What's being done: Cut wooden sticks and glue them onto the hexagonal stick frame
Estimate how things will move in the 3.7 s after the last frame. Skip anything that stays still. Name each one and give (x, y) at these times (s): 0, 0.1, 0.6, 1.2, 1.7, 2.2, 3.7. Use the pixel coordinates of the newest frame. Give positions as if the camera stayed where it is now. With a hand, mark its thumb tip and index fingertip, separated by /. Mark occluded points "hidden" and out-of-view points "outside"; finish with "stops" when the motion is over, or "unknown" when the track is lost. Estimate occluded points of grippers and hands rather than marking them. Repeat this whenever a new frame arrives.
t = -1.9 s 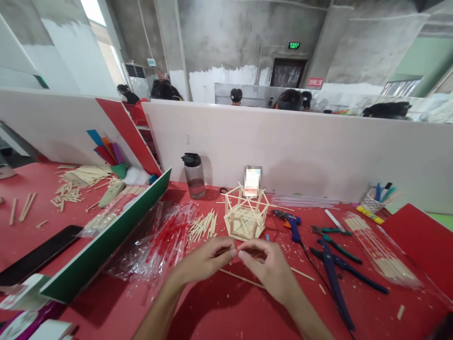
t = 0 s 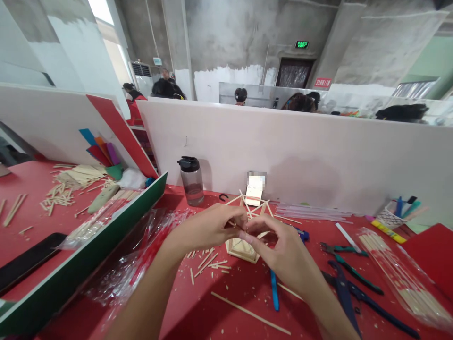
short wooden stick: (239, 229) (243, 225) (238, 205) (237, 205) (226, 204) (225, 204) (230, 206)
left hand: (245, 233)/(243, 236) (246, 226)/(248, 228) (233, 196)/(233, 199) (233, 196)/(229, 202) (222, 198)/(215, 200) (231, 208)/(221, 203) (234, 215)/(225, 207)
right hand: (246, 235)/(243, 232) (249, 229)/(247, 227) (249, 215)/(245, 216) (240, 219)/(235, 214) (232, 212)/(237, 209) (226, 217)/(233, 212) (231, 222)/(239, 218)

